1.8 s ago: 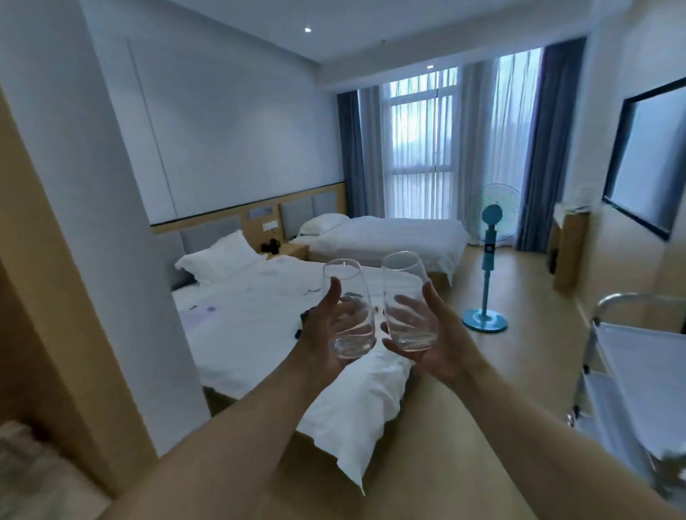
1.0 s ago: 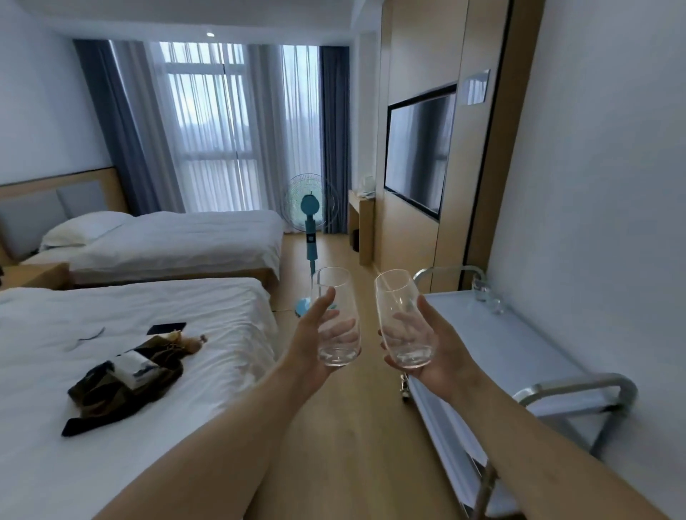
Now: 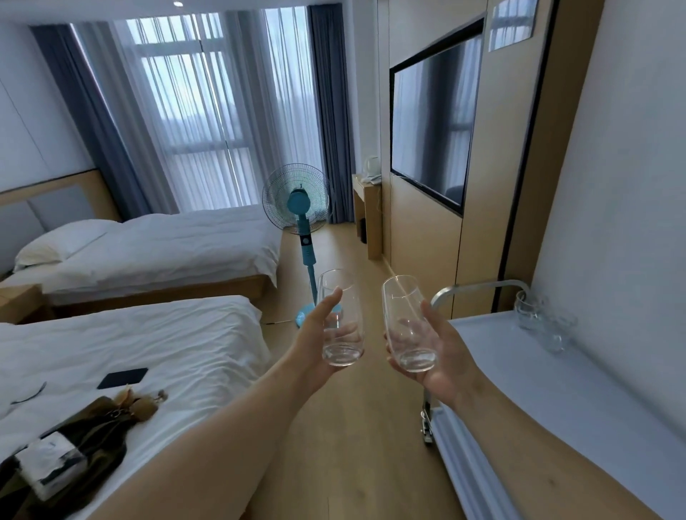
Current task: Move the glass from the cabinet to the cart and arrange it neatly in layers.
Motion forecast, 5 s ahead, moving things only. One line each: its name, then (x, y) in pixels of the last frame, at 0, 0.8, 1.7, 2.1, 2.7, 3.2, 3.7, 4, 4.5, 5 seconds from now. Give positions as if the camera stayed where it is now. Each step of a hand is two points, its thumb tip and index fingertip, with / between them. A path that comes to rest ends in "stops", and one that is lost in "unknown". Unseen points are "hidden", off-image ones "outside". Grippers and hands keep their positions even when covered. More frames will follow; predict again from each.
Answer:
tall clear glass tumbler: (341, 317) (365, 276) (411, 293) (415, 320) (412, 351) (438, 371) (461, 382) (470, 381) (481, 376) (482, 377)
tall clear glass tumbler: (409, 324) (395, 288) (436, 311) (438, 337) (426, 372) (440, 374) (445, 387) (458, 391) (478, 388) (503, 383)
left hand: (350, 294)/(359, 321) (375, 262)/(381, 287) (424, 297)/(419, 307) (425, 328)/(416, 338) (419, 360)/(413, 370) (448, 375)/(449, 380) (469, 385)/(473, 384) (478, 388)/(481, 377) (486, 390)/(491, 370) (483, 393)/(491, 370)
right hand: (415, 307)/(393, 322) (410, 285)/(398, 298) (444, 318)/(437, 334) (441, 342)/(437, 348) (428, 372)/(424, 387) (453, 387)/(456, 393) (477, 401)/(478, 405) (483, 402)/(501, 412) (503, 399)/(528, 405) (526, 388)/(555, 395)

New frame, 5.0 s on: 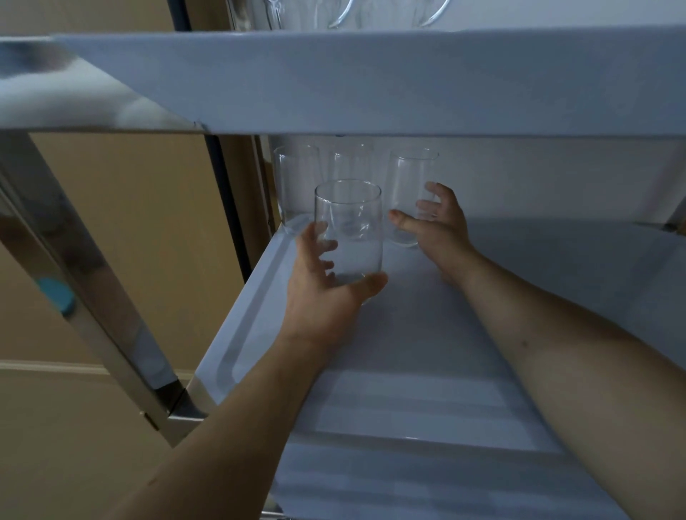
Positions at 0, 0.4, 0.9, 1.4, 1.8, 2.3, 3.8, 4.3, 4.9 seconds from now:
tall clear glass tumbler: (348, 240) (359, 241) (371, 240) (396, 238) (457, 213) (453, 197) (457, 209) hidden hidden
left hand: (386, 276)/(332, 221) (391, 284)/(341, 227) (396, 285)/(356, 239) (408, 305)/(370, 224) (427, 314)/(397, 271) (435, 320)/(398, 293) (442, 313)/(397, 291) (419, 364)/(397, 335) unknown
right hand: (387, 212)/(423, 183) (385, 207)/(424, 178) (391, 216)/(439, 180) (394, 279)/(404, 224) (440, 235)/(473, 198) (429, 209)/(470, 182) (451, 311)/(481, 260) (473, 376)/(489, 323) unknown

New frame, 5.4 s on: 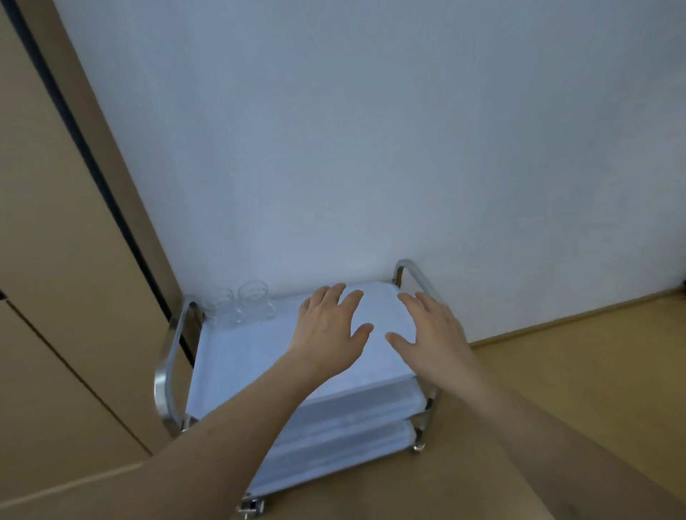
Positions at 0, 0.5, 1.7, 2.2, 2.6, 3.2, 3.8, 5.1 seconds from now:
left hand: (369, 320)/(357, 286) outside/(665, 227) outside outside outside outside outside unknown
right hand: (387, 328)/(402, 291) outside outside outside outside outside outside unknown

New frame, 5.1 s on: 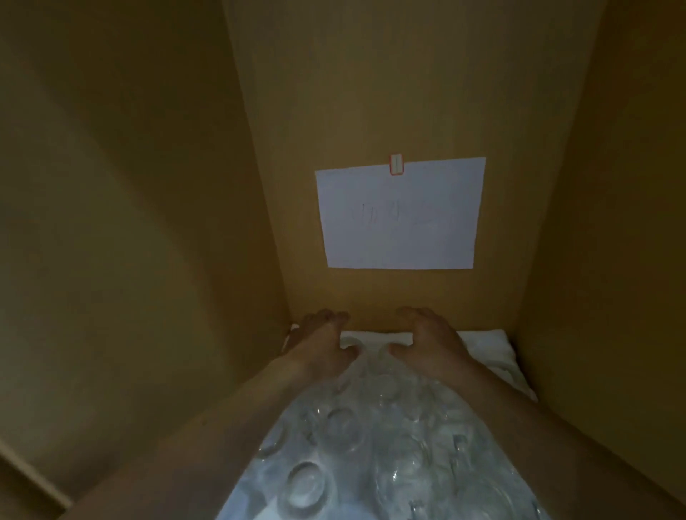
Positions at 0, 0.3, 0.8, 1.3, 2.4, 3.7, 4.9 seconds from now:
dimpled glass mug with red sticker: (345, 350) (345, 350) (357, 365) (341, 312) (328, 238) (314, 399) hidden
dimpled glass mug with red sticker: (401, 352) (401, 352) (388, 369) (387, 326) (447, 246) (540, 407) hidden
left hand: (361, 345)/(346, 315) (366, 347)/(350, 322) (369, 360)/(361, 345) (353, 315)/(341, 292) (318, 226)/(341, 236) (368, 369)/(393, 338) unknown
right hand: (385, 343)/(399, 307) (377, 350)/(383, 326) (369, 379)/(381, 359) (372, 341)/(384, 324) (459, 237)/(437, 249) (520, 412)/(505, 375) unknown

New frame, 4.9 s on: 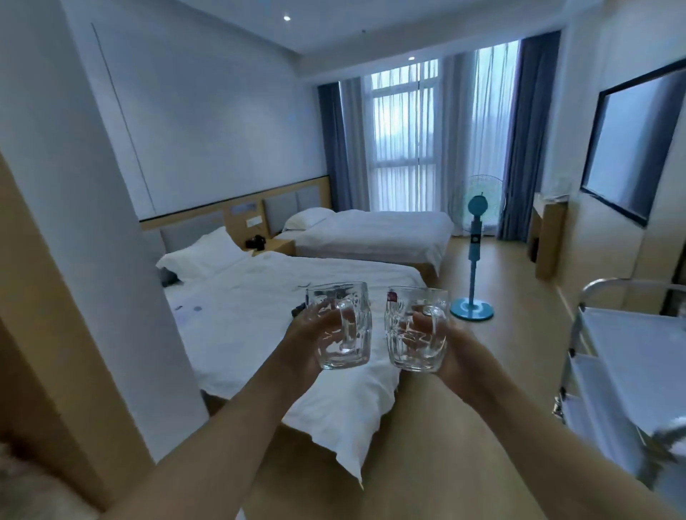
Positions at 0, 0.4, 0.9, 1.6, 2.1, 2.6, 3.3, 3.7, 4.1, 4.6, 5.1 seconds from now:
dimpled glass mug with red sticker: (340, 326) (425, 308) (471, 276) (556, 271) (597, 270) (614, 258) (620, 281) (646, 295) (675, 330) outside outside
dimpled glass mug with red sticker: (417, 329) (493, 326) (533, 292) (619, 284) (656, 281) (663, 277) (656, 295) (685, 310) outside outside outside
left hand: (350, 315)/(350, 306) (442, 300)/(440, 297) (484, 273)/(490, 273) (570, 269)/(569, 272) (612, 268)/(605, 272) (629, 258)/(631, 267) (632, 278)/(637, 289) (660, 290)/(658, 302) outside/(684, 334) outside (680, 344)/outside
right hand: (421, 319)/(409, 303) (491, 315)/(479, 309) (522, 277)/(529, 284) (615, 268)/(619, 280) (659, 264)/(649, 280) (662, 266)/(670, 279) (663, 296)/(665, 300) outside outside outside outside

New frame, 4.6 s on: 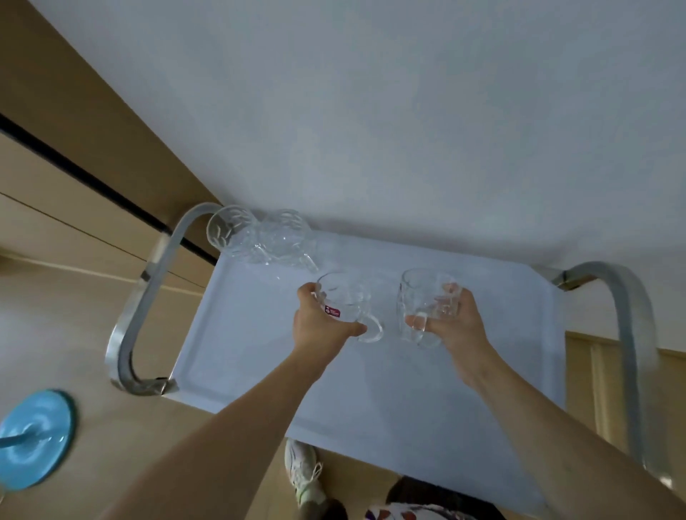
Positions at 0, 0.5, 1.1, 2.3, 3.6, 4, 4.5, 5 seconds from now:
dimpled glass mug with red sticker: (344, 301) (335, 316) (347, 295) (343, 242) (318, 272) (318, 272) (318, 272) hidden
dimpled glass mug with red sticker: (429, 303) (429, 323) (422, 340) (394, 251) (376, 271) (376, 271) (376, 271) hidden
left hand: (368, 327)/(322, 287) (356, 354)/(319, 298) (354, 325)/(354, 256) (355, 266)/(338, 206) (287, 236)/(269, 161) (387, 279)/(393, 150) unknown
right hand: (407, 322)/(435, 286) (401, 355)/(440, 307) (404, 385)/(450, 327) (380, 280)/(411, 224) (363, 279)/(423, 199) (464, 362)/(620, 265) unknown

